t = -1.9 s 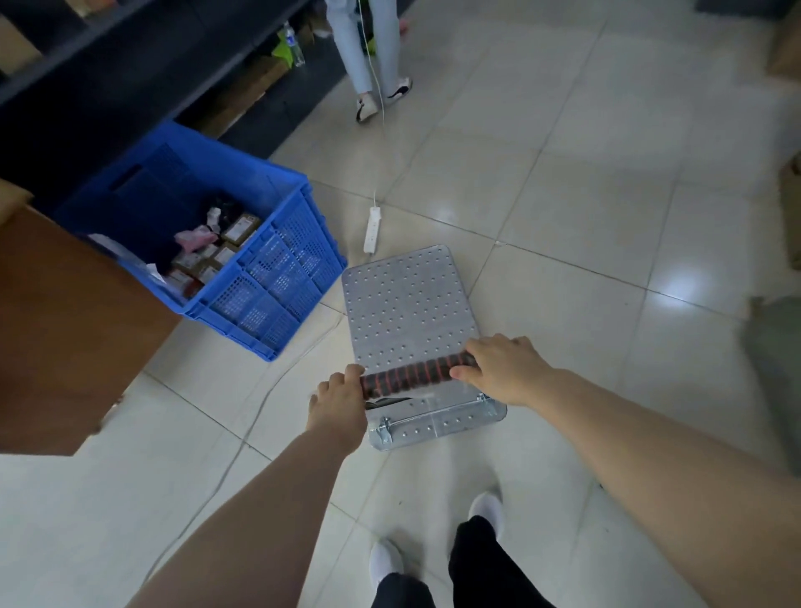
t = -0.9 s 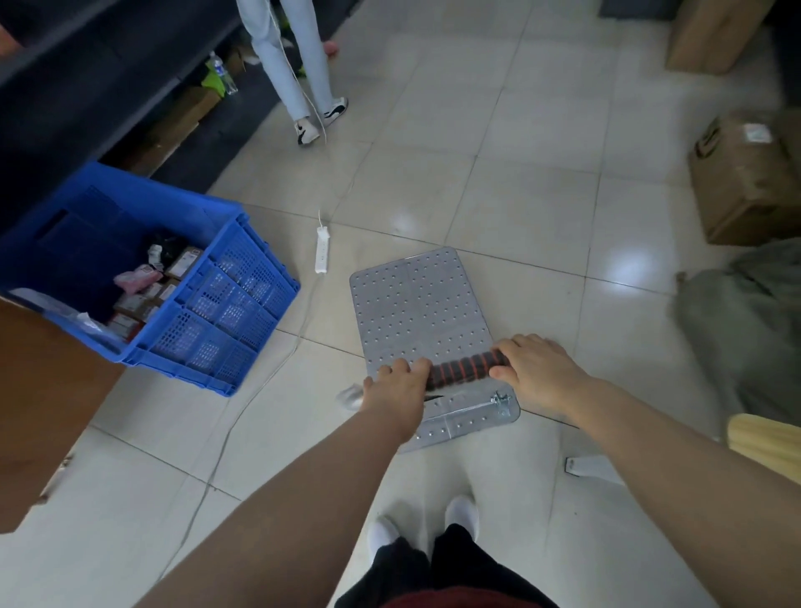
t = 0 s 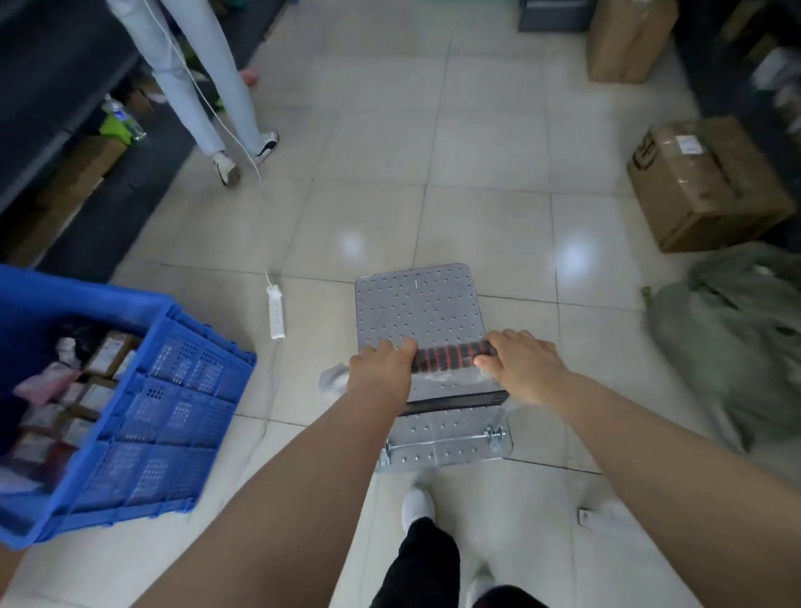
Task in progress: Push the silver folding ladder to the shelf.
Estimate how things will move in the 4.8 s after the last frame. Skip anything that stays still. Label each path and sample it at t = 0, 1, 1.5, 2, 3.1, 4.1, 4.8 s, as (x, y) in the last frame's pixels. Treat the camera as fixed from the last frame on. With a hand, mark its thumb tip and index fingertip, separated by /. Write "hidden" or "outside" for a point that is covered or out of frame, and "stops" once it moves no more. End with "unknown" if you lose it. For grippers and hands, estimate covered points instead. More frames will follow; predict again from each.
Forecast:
silver folding platform cart: (429, 361) (471, 144) (446, 81) (430, 26) outside outside outside
left hand: (387, 379)/(403, 346) (411, 178)/(420, 164) (417, 113)/(424, 100) (395, 57)/(409, 52) outside outside outside
right hand: (475, 353)/(482, 349) (482, 159)/(487, 162) (477, 90)/(482, 95) (452, 42)/(456, 47) outside outside outside

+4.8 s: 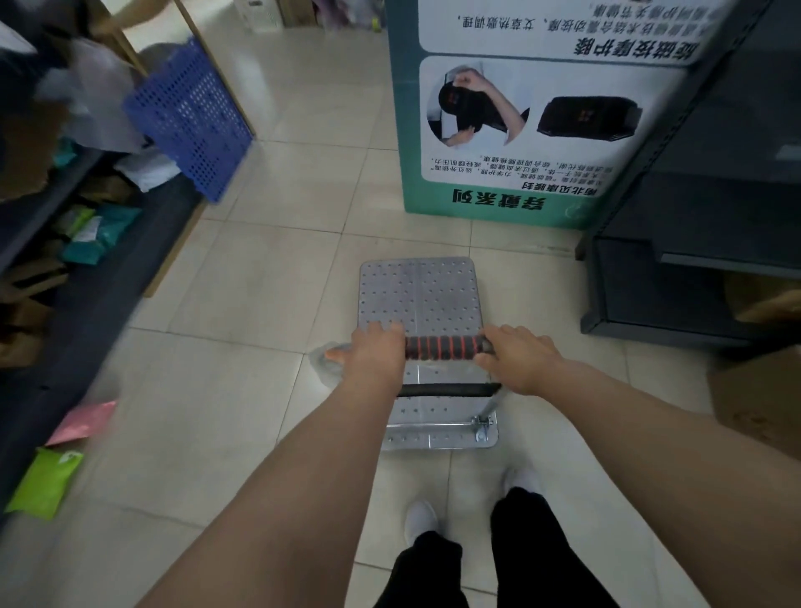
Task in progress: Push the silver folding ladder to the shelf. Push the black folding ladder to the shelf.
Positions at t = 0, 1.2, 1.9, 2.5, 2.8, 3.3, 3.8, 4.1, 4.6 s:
silver folding platform cart: (427, 351) (494, 220) (464, 338) hidden hidden hidden hidden hidden hidden
left hand: (376, 374)/(393, 337) (442, 269)/(440, 236) outside unknown
right hand: (476, 350)/(481, 342) (510, 238)/(502, 218) (357, 549)/(314, 524) outside unknown

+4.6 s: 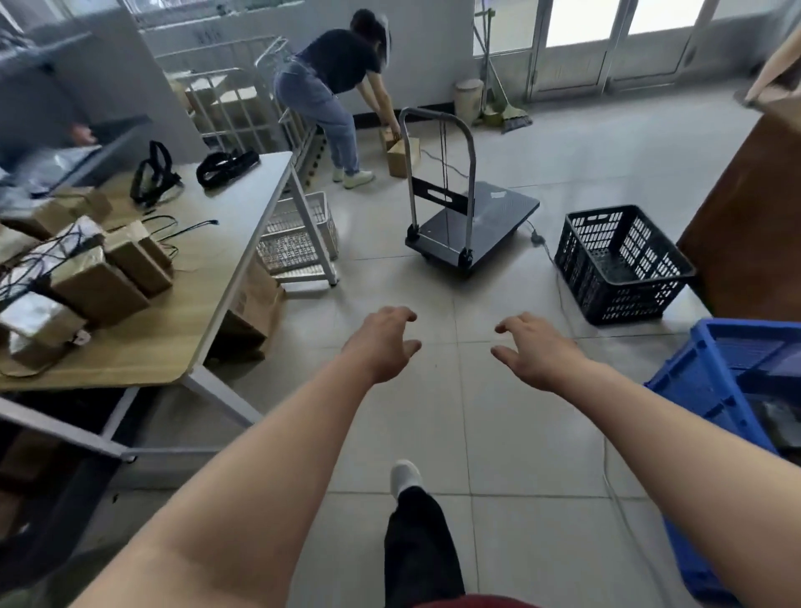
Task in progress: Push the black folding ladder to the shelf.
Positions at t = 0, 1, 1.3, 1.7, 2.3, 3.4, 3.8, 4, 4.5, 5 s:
black folding platform cart: (471, 219) (471, 219) (434, 118) (433, 115) (432, 121) (419, 148) (413, 158) (408, 168) (403, 197) (409, 225)
left hand: (417, 340)/(412, 314) (383, 121)/(385, 111) (400, 106)/(402, 98) (412, 107)/(421, 99) (411, 126)/(413, 125) (401, 146)/(409, 146) (400, 153)/(411, 151) (404, 159)/(411, 158) (411, 183)/(416, 185) (433, 209)/(435, 219)
right hand: (493, 346)/(499, 327) (431, 108)/(438, 108) (443, 98)/(449, 99) (445, 110)/(454, 114) (443, 123)/(446, 131) (419, 154)/(423, 164) (400, 165)/(404, 178) (394, 175)/(396, 188) (380, 203)/(379, 219) (375, 224)/(372, 241)

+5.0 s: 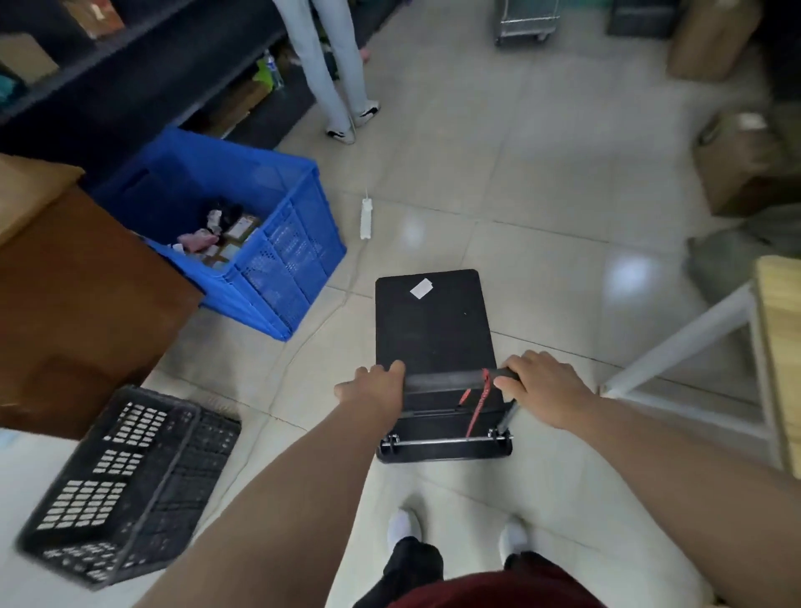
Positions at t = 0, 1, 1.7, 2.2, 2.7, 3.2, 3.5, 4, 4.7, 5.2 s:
black folding platform cart: (439, 364) (504, 243) (520, 147) (554, 94) (586, 49) (585, 7) outside outside outside outside
left hand: (386, 399)/(392, 373) (476, 240)/(481, 236) (502, 134)/(506, 134) (538, 72)/(538, 76) (576, 29)/(573, 35) outside outside outside outside outside
right hand: (497, 374)/(505, 370) (542, 245)/(544, 247) (559, 137)/(561, 145) (583, 77)/(586, 84) (616, 34)/(617, 41) outside outside outside outside outside

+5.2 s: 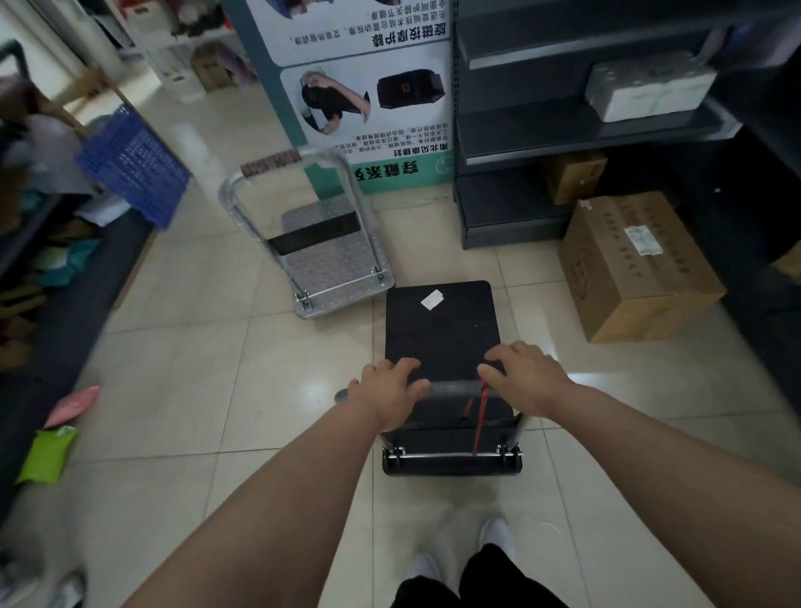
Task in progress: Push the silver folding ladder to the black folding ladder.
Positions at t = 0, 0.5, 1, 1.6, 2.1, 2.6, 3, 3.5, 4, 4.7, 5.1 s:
silver folding platform cart: (320, 242) (320, 242) (320, 242) (320, 242) (322, 234) (325, 237) (331, 233) (352, 218) (386, 209) (408, 210) (411, 211)
left hand: (425, 379)/(414, 362) (343, 342)/(332, 331) (241, 288)/(243, 278) (212, 208)/(215, 199) (243, 172)/(248, 159) (243, 175)/(248, 171) (253, 158)/(259, 154) (286, 146)/(291, 143) (320, 140)/(328, 139) (358, 137)/(365, 131) (358, 133)/(366, 127)
right hand: (480, 363)/(487, 353) (402, 334)/(409, 323) (303, 283)/(319, 282) (279, 207)/(296, 208) (298, 151)/(295, 131) (301, 150)/(306, 145) (310, 135)/(312, 130) (341, 123)/(345, 118) (378, 126)/(386, 122) (414, 118)/(418, 114) (417, 116)/(420, 110)

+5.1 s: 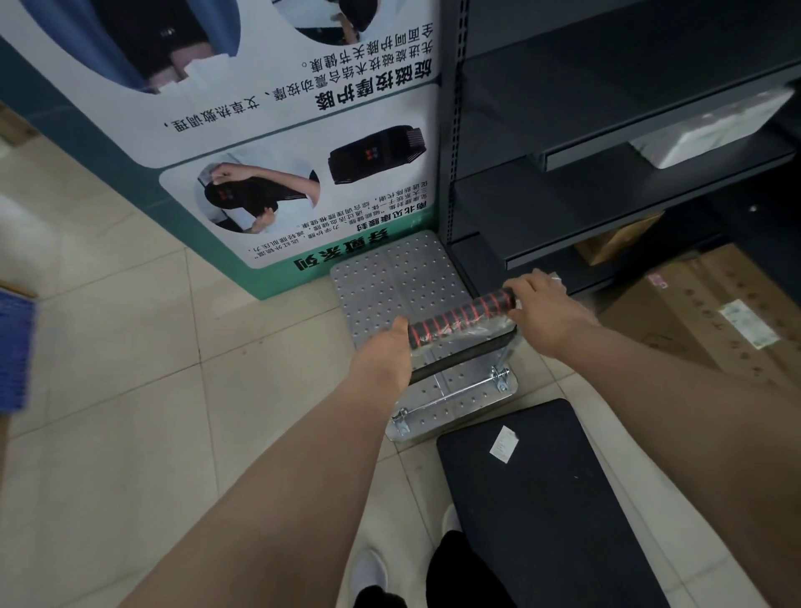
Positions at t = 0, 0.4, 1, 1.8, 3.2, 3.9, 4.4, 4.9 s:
black folding platform cart: (544, 511) (544, 511) (544, 511) (544, 511) outside hidden outside outside
left hand: (399, 354)/(405, 330) (401, 368)/(424, 327) (402, 527)/(447, 490) outside outside unknown
right hand: (512, 306)/(504, 284) (520, 322)/(513, 284) (533, 577)/(541, 518) outside outside outside outside outside

